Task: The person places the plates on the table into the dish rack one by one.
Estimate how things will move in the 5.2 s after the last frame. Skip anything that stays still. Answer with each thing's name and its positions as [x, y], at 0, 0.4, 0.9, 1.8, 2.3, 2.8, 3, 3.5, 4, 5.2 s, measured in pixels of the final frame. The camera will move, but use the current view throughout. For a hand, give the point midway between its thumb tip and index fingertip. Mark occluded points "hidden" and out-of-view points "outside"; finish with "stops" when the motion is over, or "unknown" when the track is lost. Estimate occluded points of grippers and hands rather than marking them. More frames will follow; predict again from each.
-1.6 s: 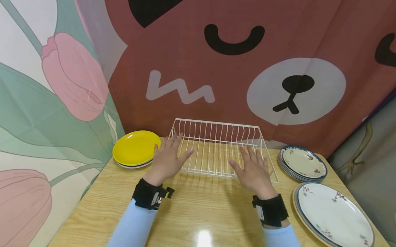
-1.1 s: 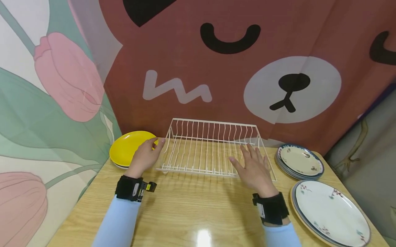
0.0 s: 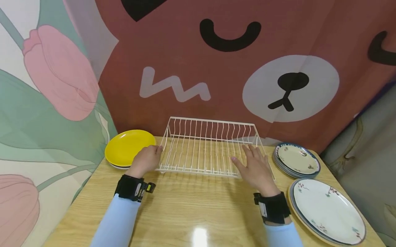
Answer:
large white floral plate: [329, 211] [329, 211] [329, 211] [328, 210] [331, 211] [333, 210] [333, 210] [343, 208] [346, 190] [307, 141]
right hand: [241, 152] [286, 149] unknown

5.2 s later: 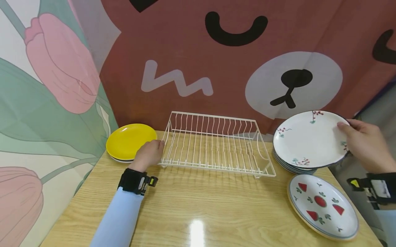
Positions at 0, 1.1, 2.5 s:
large white floral plate: [312, 139] [267, 140] [261, 143]
right hand: [344, 122] [280, 122] [272, 126]

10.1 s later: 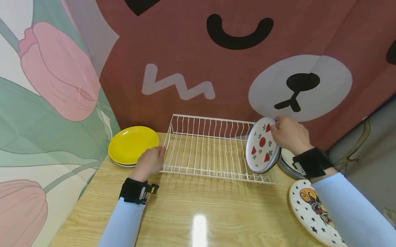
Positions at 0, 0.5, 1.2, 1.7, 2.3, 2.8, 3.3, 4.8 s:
orange-rimmed star pattern plate: [316, 211] [316, 211] [316, 211] [316, 211] [316, 211] [316, 211] [316, 211] [329, 217]
right hand: [276, 123] [270, 130] [273, 128] [273, 126] [273, 127] [288, 131] [323, 154] [364, 233]

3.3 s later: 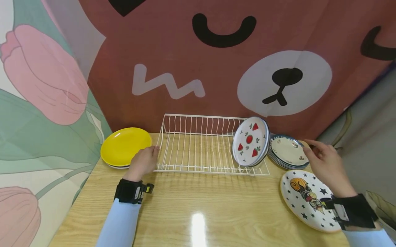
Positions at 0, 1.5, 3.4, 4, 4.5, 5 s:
orange-rimmed star pattern plate: [311, 200] [315, 202] hidden hidden [337, 170] [329, 148]
right hand: [309, 145] [349, 216] unknown

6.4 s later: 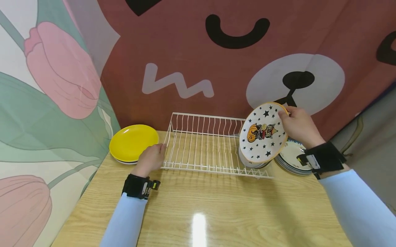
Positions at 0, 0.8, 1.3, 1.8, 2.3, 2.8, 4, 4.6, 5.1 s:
orange-rimmed star pattern plate: [264, 133] [252, 141] [249, 143] [252, 142] stops
right hand: [282, 110] [267, 125] [265, 128] [266, 122] [270, 119] [285, 125] [323, 163] [309, 169] [310, 172]

